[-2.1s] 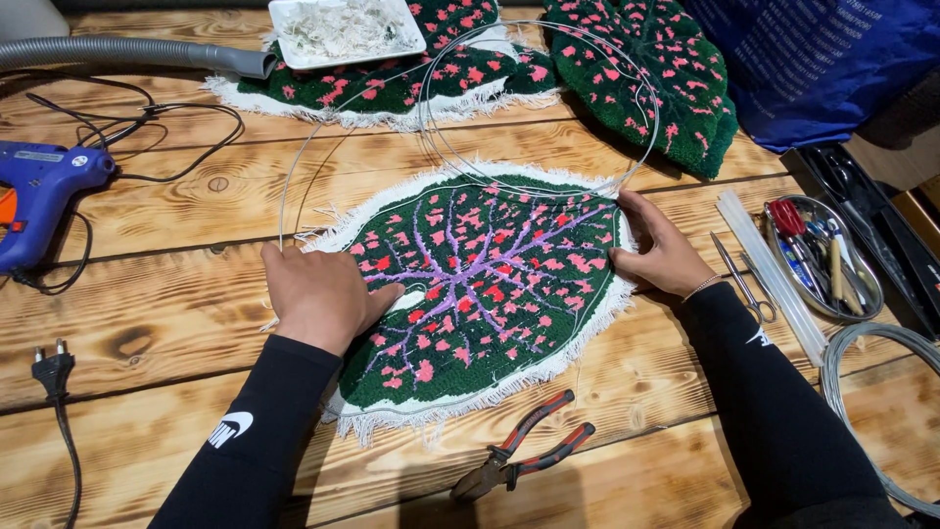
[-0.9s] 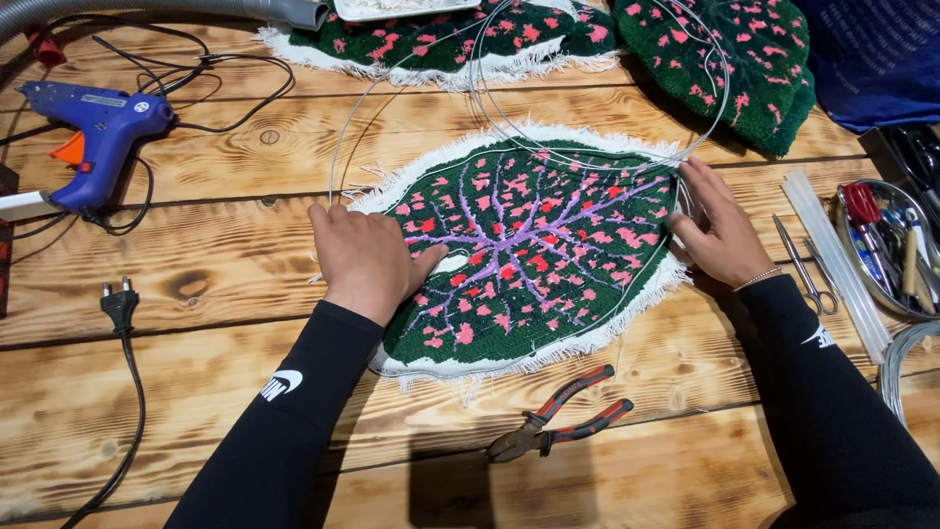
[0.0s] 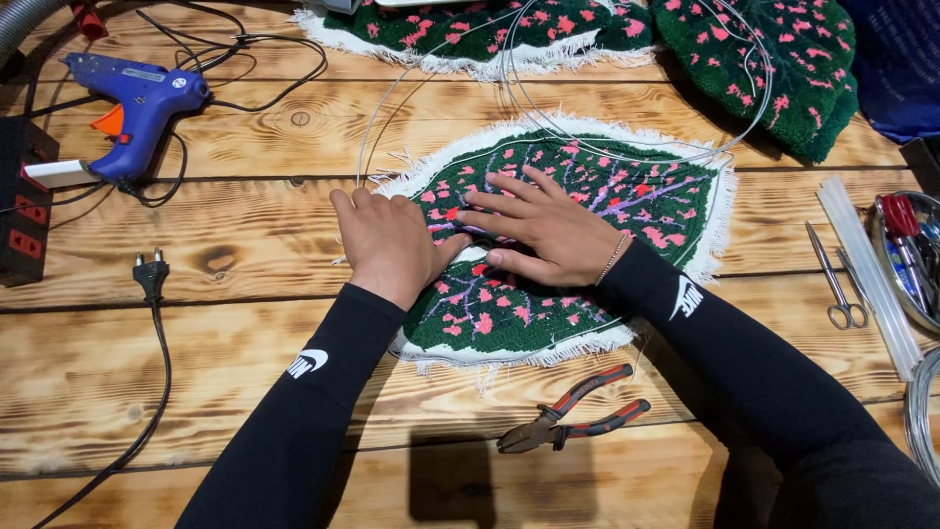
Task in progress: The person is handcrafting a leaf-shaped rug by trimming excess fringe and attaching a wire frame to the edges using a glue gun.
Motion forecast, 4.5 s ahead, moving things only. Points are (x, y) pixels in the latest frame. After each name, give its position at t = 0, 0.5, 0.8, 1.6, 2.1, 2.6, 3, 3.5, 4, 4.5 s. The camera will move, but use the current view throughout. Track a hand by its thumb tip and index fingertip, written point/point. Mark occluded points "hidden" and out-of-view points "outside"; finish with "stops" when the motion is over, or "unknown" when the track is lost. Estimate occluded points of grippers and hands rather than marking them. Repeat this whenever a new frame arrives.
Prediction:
thin silver wire with coiled end: (585, 141) (583, 145) (576, 144) (579, 136) (576, 138) (573, 137) (573, 141) (571, 142) (568, 143) (562, 142)
left hand: (463, 243)/(392, 217) (456, 245)/(383, 225) (432, 256)/(382, 221) (386, 309)/(368, 265) (379, 297)/(365, 242) (379, 302)/(355, 245) (379, 301)/(353, 249) (419, 261)/(423, 225) (381, 275)/(341, 223) (406, 331)/(369, 291)
right hand: (490, 260)/(464, 216) (488, 262)/(461, 227) (488, 255)/(457, 233) (492, 254)/(458, 241) (487, 267)/(458, 243) (493, 311)/(459, 244) stops

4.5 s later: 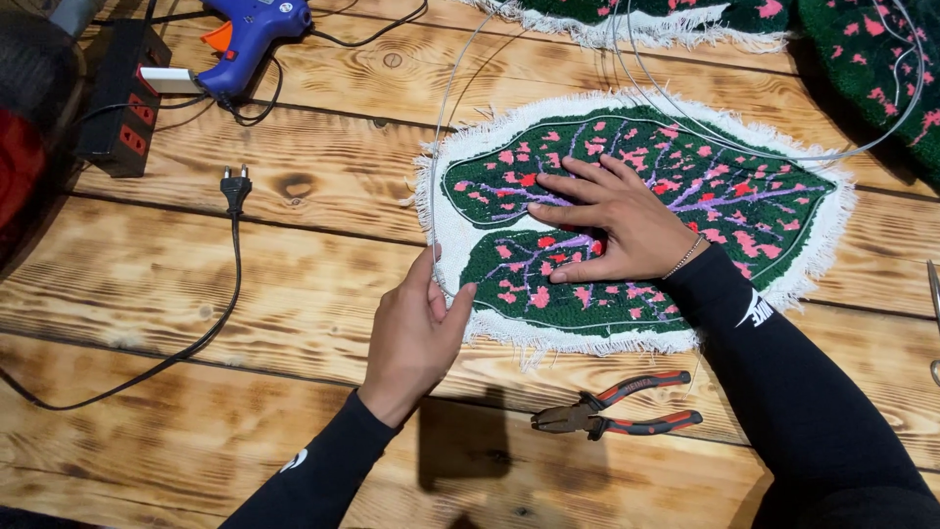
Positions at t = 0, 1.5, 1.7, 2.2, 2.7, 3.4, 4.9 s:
thin silver wire with coiled end: (676, 125) (680, 135) (682, 136) (695, 136) (698, 135) (690, 132) (686, 133)
left hand: (471, 293)/(441, 248) (460, 282)/(451, 228) (459, 281)/(449, 227) (493, 241)/(502, 197) (464, 199)/(461, 147) (475, 210)/(467, 152) (477, 216)/(476, 160)
right hand: (556, 288)/(532, 214) (558, 289)/(532, 217) (556, 289)/(534, 219) (556, 291)/(533, 219) (554, 292)/(532, 219) (552, 286)/(531, 221) (613, 442)/(604, 398)

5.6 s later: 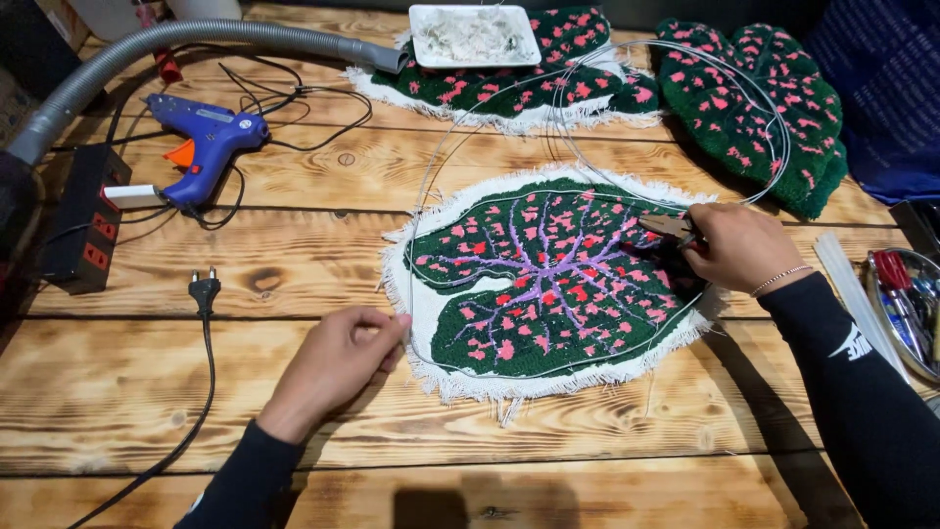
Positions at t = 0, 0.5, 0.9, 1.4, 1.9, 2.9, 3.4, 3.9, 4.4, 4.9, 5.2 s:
green leaf-shaped rug with purple veins and white fringe: (551, 279) (548, 273) (543, 283) (465, 319) (466, 308) (431, 333) (437, 312) (445, 330) (449, 340) (448, 341) (451, 350)
thin silver wire with coiled end: (602, 185) (616, 187) (626, 179) (564, 212) (564, 200) (599, 190) (629, 211) (601, 254) (590, 267) (571, 282) (560, 296)
pliers with red and black handles: (687, 235) (766, 216) (764, 252) (689, 330) (643, 345) (687, 235) (710, 282) (655, 296) (580, 286) (574, 300) (557, 321)
left hand: (407, 322)/(394, 341) (428, 353)/(421, 368) (387, 331)/(384, 343) (289, 247)/(291, 247) (298, 235)/(290, 233) (328, 187)/(325, 186) (353, 169)/(350, 169) (374, 200)/(355, 166) (377, 249)/(363, 234) (353, 244)/(345, 222) (355, 274)/(339, 251)
right hand: (687, 248)/(703, 237) (731, 205)/(725, 215) (728, 257)/(734, 257) (643, 333)/(652, 351) (620, 376)/(618, 341) (677, 249)/(678, 202) (710, 290)/(727, 288) (651, 312)/(651, 290) (579, 304)/(570, 277) (566, 323)/(556, 298) (556, 345)/(545, 325)

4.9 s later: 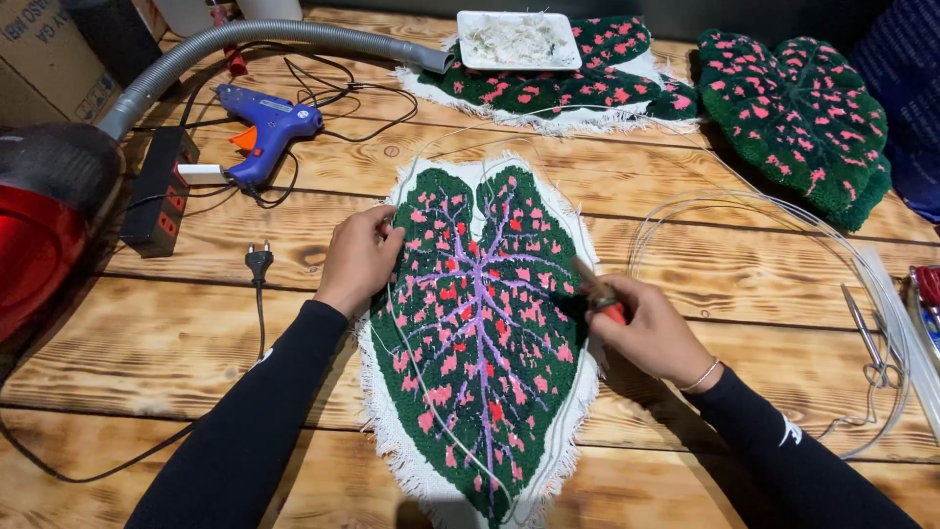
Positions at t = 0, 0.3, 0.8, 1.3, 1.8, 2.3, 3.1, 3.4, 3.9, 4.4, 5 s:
thin silver wire with coiled end: (602, 279) (591, 292) (590, 284) (582, 272) (582, 280) (582, 277) (585, 274) (585, 278) (587, 279) (578, 283) (579, 299)
pliers with red and black handles: (604, 298) (586, 317) (590, 310) (584, 316) (581, 327) (584, 335) (588, 338) (588, 338) (590, 344) (579, 346) (530, 247)
left hand: (403, 230)/(397, 210) (402, 257)/(390, 236) (397, 275)/(382, 233) (391, 274)/(387, 235) (394, 271)/(393, 228) (392, 276)/(392, 230) (381, 287)/(382, 244) (380, 288)/(385, 245) (384, 289)/(386, 249) (533, 459)/(473, 341) (536, 481)/(490, 343)
right hand: (595, 318)/(586, 295) (584, 338)/(574, 320) (583, 328)/(582, 299) (582, 338)/(576, 300) (581, 346)/(587, 329) (580, 359)/(584, 329) (586, 361)/(583, 331) (582, 363)/(582, 339) (578, 368)/(582, 344) (567, 372)/(573, 347) (527, 266)/(525, 257)

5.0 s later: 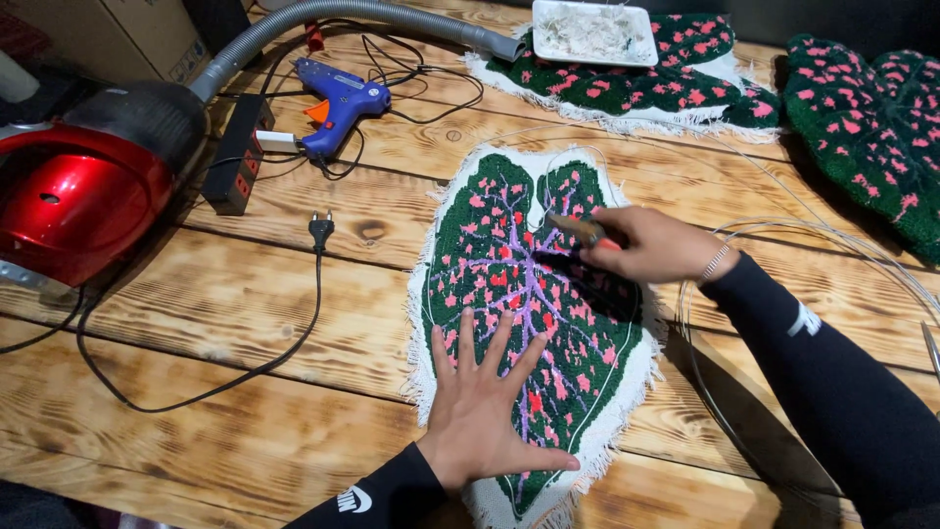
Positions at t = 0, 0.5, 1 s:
green leaf-shaped rug with purple veins and white fringe: (532, 316) (535, 301) (532, 297)
thin silver wire with coiled end: (642, 294) (638, 278) (629, 261)
pliers with red and black handles: (593, 237) (504, 125) (517, 96)
right hand: (588, 255)/(586, 247) (502, 138)/(513, 130) (518, 112)/(532, 97)

